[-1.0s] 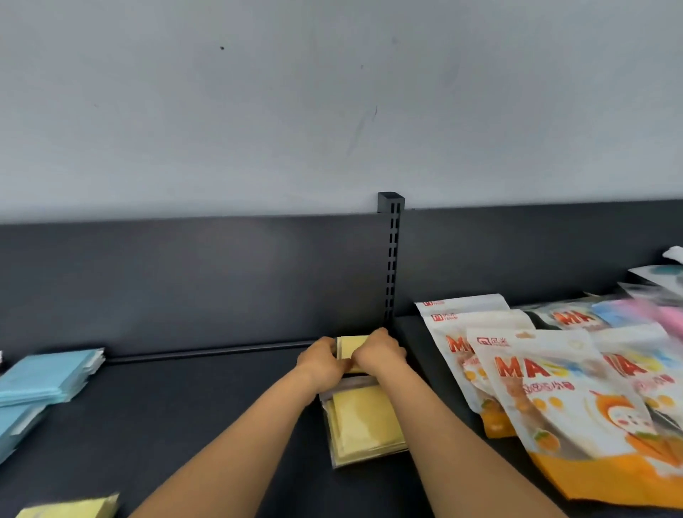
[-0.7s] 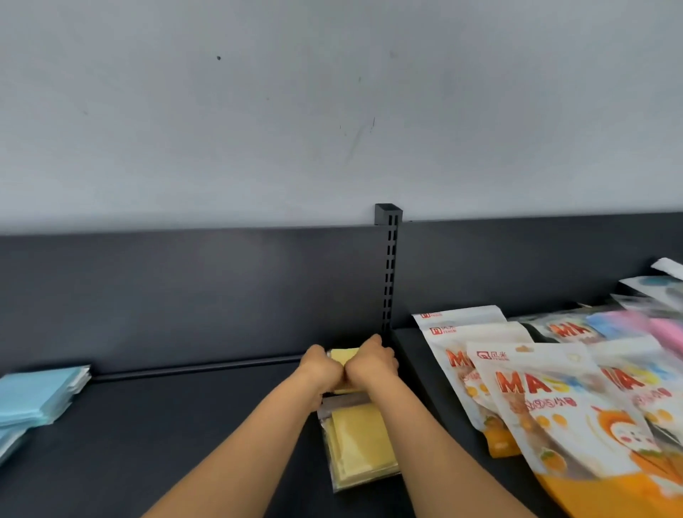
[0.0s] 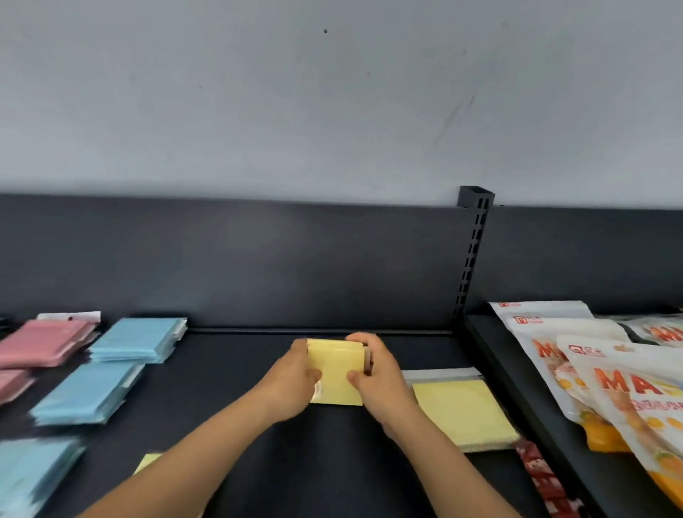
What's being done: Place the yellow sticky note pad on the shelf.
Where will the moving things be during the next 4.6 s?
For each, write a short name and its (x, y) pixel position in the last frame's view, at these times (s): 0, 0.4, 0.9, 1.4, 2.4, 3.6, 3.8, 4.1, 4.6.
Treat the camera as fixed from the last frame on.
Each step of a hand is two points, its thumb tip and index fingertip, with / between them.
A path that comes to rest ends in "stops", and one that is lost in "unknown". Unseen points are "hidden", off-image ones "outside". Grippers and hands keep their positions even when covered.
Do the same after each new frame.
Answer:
small yellow sticky note pack: (336, 372) (263, 371) (204, 412) (205, 418) (198, 416) stops
large yellow sticky note pack with white header: (461, 410) (461, 410) (461, 410) (461, 410) (437, 405) (371, 364) (322, 335) (249, 327) (247, 354)
left hand: (316, 365)/(316, 355) (248, 351)/(257, 342) (191, 394)/(198, 382) (186, 398)/(178, 364) (430, 418)/(409, 372) (342, 352)/(336, 337) (288, 317)/(288, 311) (224, 313)/(222, 315) (212, 354)/(219, 354)
right hand: (350, 372)/(342, 340) (283, 373)/(281, 341) (227, 397)/(237, 367) (224, 399)/(243, 373) (438, 400)/(463, 373) (391, 382)/(390, 351) (330, 360)/(329, 326) (263, 342)/(262, 326) (266, 357)/(265, 360)

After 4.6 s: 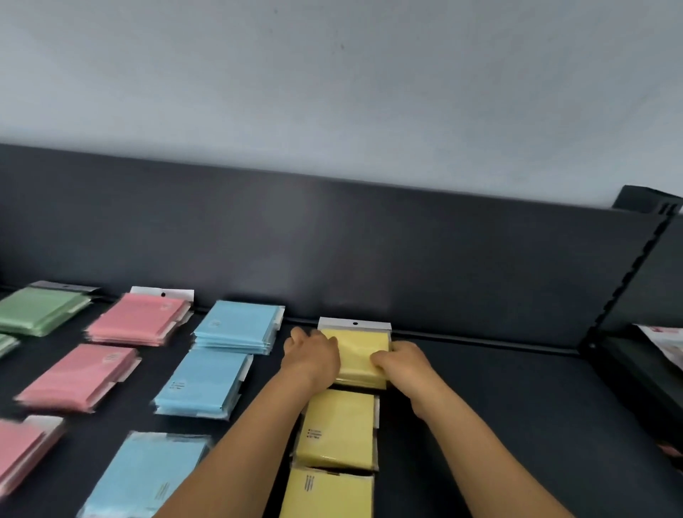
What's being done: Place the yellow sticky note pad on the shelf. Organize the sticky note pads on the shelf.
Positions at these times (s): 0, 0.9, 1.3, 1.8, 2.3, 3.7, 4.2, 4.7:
pink sticky note pack: (17, 451) (17, 451) (17, 451) (17, 451) (17, 451) (17, 451) outside outside
left hand: (318, 348)/(320, 347) (325, 330)/(311, 328) (321, 410)/(309, 415) (318, 401)/(318, 400) (225, 494)/(196, 447) outside outside outside
right hand: (377, 358)/(371, 361) (378, 348)/(385, 353) (373, 415)/(370, 416) (372, 422)/(376, 440) (373, 461)/(406, 408) (9, 455)/(78, 376) outside/(13, 446) outside/(13, 417)

